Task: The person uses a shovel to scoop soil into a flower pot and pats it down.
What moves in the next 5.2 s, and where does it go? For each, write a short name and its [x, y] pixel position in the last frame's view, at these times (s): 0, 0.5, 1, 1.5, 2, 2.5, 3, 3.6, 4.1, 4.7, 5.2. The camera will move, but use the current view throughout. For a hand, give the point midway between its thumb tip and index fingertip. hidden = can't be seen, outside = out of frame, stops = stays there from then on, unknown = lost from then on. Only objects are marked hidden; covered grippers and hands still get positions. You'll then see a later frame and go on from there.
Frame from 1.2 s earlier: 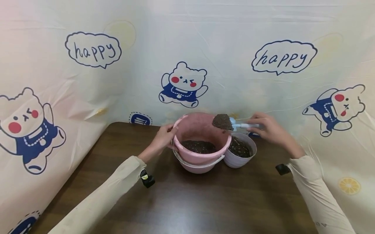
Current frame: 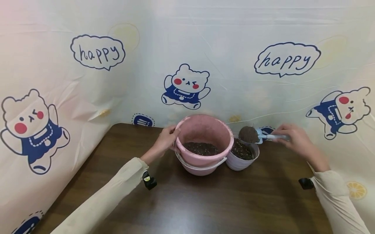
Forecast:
small light blue shovel: [262, 136] [263, 136] [259, 119] [235, 121] [222, 129] [215, 133] [211, 146] [207, 149] [201, 150] [202, 145] [206, 141]
right hand: [268, 138] [269, 135] [266, 122] [242, 122] [224, 125] [214, 127] [210, 137] [209, 145] [202, 143] [207, 140] [211, 138]

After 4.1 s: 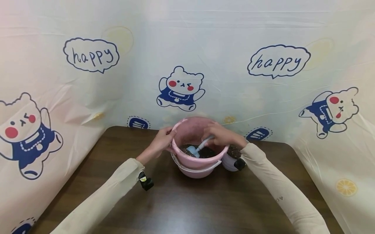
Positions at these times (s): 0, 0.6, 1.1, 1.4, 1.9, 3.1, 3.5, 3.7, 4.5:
small light blue shovel: [197, 151] [198, 146] [201, 142] [203, 139] [209, 134] [234, 131] [244, 133] [248, 134] [254, 138]
right hand: [198, 145] [202, 141] [206, 139] [209, 136] [215, 132] [241, 133] [251, 134] [255, 136] [261, 138]

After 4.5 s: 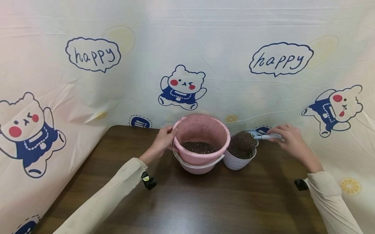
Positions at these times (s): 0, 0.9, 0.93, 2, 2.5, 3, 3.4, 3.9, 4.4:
small light blue shovel: [256, 137] [258, 130] [256, 131] [254, 152] [252, 141] [251, 145] [253, 145] [250, 144] [247, 142]
right hand: [263, 137] [265, 131] [265, 132] [258, 150] [258, 142] [257, 142] [257, 142] [254, 141] [252, 141]

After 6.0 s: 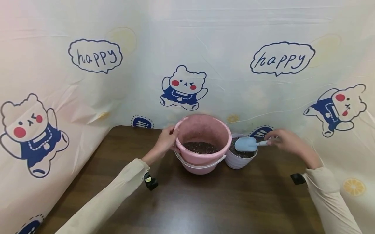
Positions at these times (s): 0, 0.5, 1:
small light blue shovel: [255, 144] [256, 134] [231, 123]
right hand: [260, 144] [262, 134] [241, 122]

